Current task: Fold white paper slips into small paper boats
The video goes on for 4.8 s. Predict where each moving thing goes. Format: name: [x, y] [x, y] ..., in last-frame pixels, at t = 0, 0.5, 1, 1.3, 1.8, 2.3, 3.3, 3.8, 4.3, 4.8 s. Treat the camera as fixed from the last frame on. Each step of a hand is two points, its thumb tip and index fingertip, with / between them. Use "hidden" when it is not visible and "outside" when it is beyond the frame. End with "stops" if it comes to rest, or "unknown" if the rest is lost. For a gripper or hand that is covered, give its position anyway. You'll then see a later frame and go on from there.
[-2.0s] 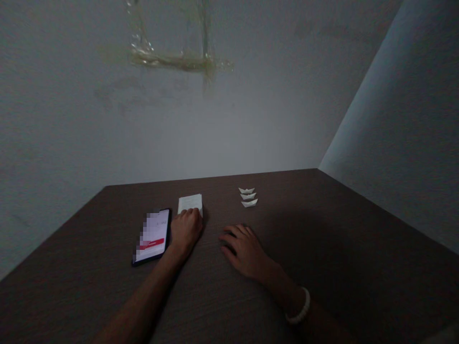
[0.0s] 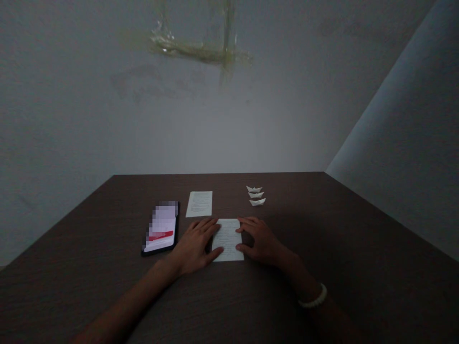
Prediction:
white printed paper slip: [228, 239] [228, 238] [228, 239] [228, 238] [228, 237] [228, 236] [228, 242] [229, 245] [227, 250] [228, 250]
left hand: [222, 250]/[222, 227] [222, 249]/[222, 225] [221, 250]/[221, 219] [220, 250]/[222, 220] [219, 251]/[223, 222] [218, 251]/[221, 216] [217, 246]/[226, 225] [221, 253]/[229, 241] [225, 263]/[231, 241] [224, 260]/[230, 248]
right hand: [239, 249]/[238, 233] [239, 249]/[234, 225] [239, 248]/[234, 226] [239, 248]/[234, 224] [239, 247]/[237, 215] [239, 247]/[242, 208] [239, 233]/[235, 228] [237, 239]/[234, 238] [235, 247]/[231, 237] [234, 242]/[232, 243]

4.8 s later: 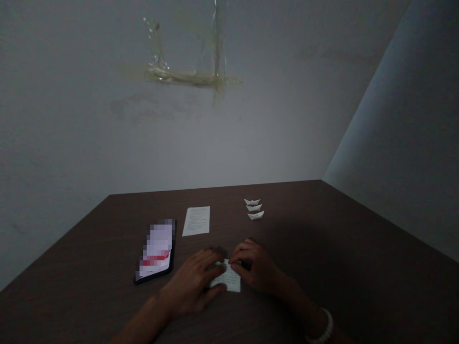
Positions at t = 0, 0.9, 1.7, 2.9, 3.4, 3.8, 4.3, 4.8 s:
white printed paper slip: [226, 275] [227, 278] [229, 261] [232, 267] [232, 266] [232, 268] [232, 269] [234, 274]
left hand: [222, 287]/[229, 272] [223, 287]/[232, 262] [216, 273]/[226, 267] [224, 260]/[224, 259] [221, 260]/[220, 255] [220, 260]/[219, 258] [219, 259]/[221, 262] [223, 262]/[225, 267]
right hand: [232, 266]/[230, 267] [234, 272]/[229, 260] [234, 255]/[231, 250] [234, 249]/[231, 261] [234, 248]/[233, 262] [234, 249]/[233, 260] [233, 251]/[234, 265] [238, 247]/[240, 263]

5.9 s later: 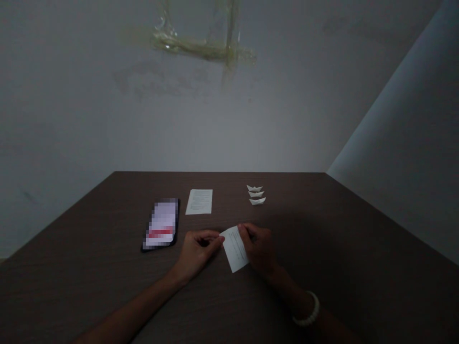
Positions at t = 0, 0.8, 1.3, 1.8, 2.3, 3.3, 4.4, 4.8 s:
white printed paper slip: [235, 248] [236, 250] [237, 256] [236, 255] [235, 255] [235, 244] [233, 239] [232, 238]
left hand: [225, 237]/[227, 242] [226, 240]/[226, 245] [227, 242]/[227, 249] [227, 242]/[225, 252] [226, 241]/[225, 250] stops
right hand: [240, 226]/[237, 236] [236, 230]/[239, 241] [230, 241]/[231, 242] [235, 236]/[239, 242] [238, 232]/[237, 240] [240, 226]/[240, 231] stops

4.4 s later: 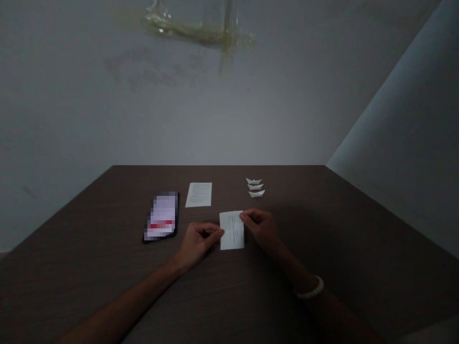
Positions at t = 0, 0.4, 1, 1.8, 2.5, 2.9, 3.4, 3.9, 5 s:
white printed paper slip: [232, 230] [231, 229] [230, 228] [230, 238] [227, 239] stops
left hand: [226, 231]/[224, 240] [226, 231]/[224, 238] [224, 229]/[222, 237] [222, 225]/[222, 230] [217, 227]/[218, 228] [218, 227]/[221, 228] [216, 232]/[218, 229] stops
right hand: [240, 215]/[240, 221] [241, 215]/[239, 220] [237, 220]/[240, 227] [236, 221]/[235, 225] [238, 225]/[236, 224] [237, 226]/[235, 226] [236, 227]/[234, 227] [237, 227]/[235, 226] [237, 232]/[235, 229]

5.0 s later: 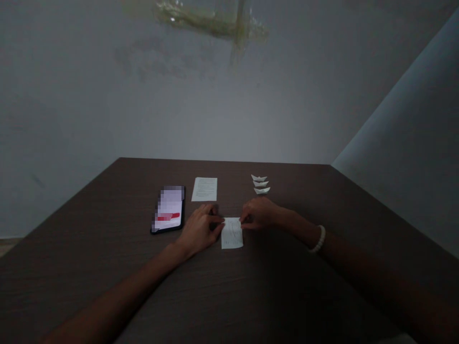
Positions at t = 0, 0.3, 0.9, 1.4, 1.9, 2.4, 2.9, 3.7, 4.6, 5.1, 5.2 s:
white printed paper slip: [232, 233] [232, 234] [231, 236] [232, 239] [232, 240] [232, 239] [232, 238] [228, 235] [237, 221] stops
left hand: [222, 226]/[224, 224] [222, 226]/[224, 224] [222, 226]/[224, 224] [223, 237]/[224, 227] [224, 241]/[224, 228] [226, 238]/[224, 227] [225, 243]/[223, 227] [228, 238]/[228, 220] [224, 238]/[231, 234] stops
right hand: [243, 228]/[241, 225] [243, 227]/[242, 225] [243, 231]/[241, 225] [244, 239]/[242, 229] [244, 244]/[242, 230] [244, 249]/[242, 230] [245, 252]/[241, 229] [248, 249]/[242, 239] [249, 247]/[242, 234] [249, 247]/[232, 231] [250, 247]/[232, 230]

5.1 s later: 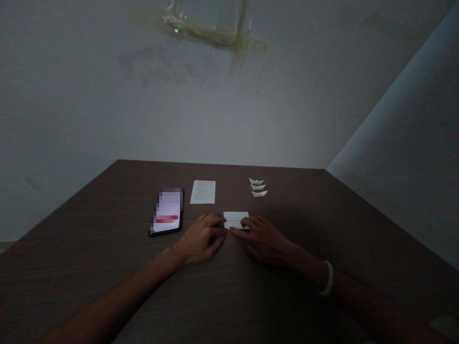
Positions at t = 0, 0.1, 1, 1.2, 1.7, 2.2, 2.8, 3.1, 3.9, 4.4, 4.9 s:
left hand: [224, 237]/[230, 234] [224, 237]/[230, 234] [222, 236]/[228, 233] [222, 235]/[228, 233] [222, 236]/[230, 233] [222, 235]/[230, 233] [225, 238]/[234, 229] [227, 240]/[234, 224] [225, 229]/[223, 220] stops
right hand: [247, 245]/[231, 230] [248, 246]/[231, 229] [254, 240]/[246, 232] [258, 238]/[250, 233] [250, 243]/[240, 234] [248, 242]/[233, 227] [259, 239]/[249, 229] [259, 240]/[250, 231] [241, 229]/[241, 214] stops

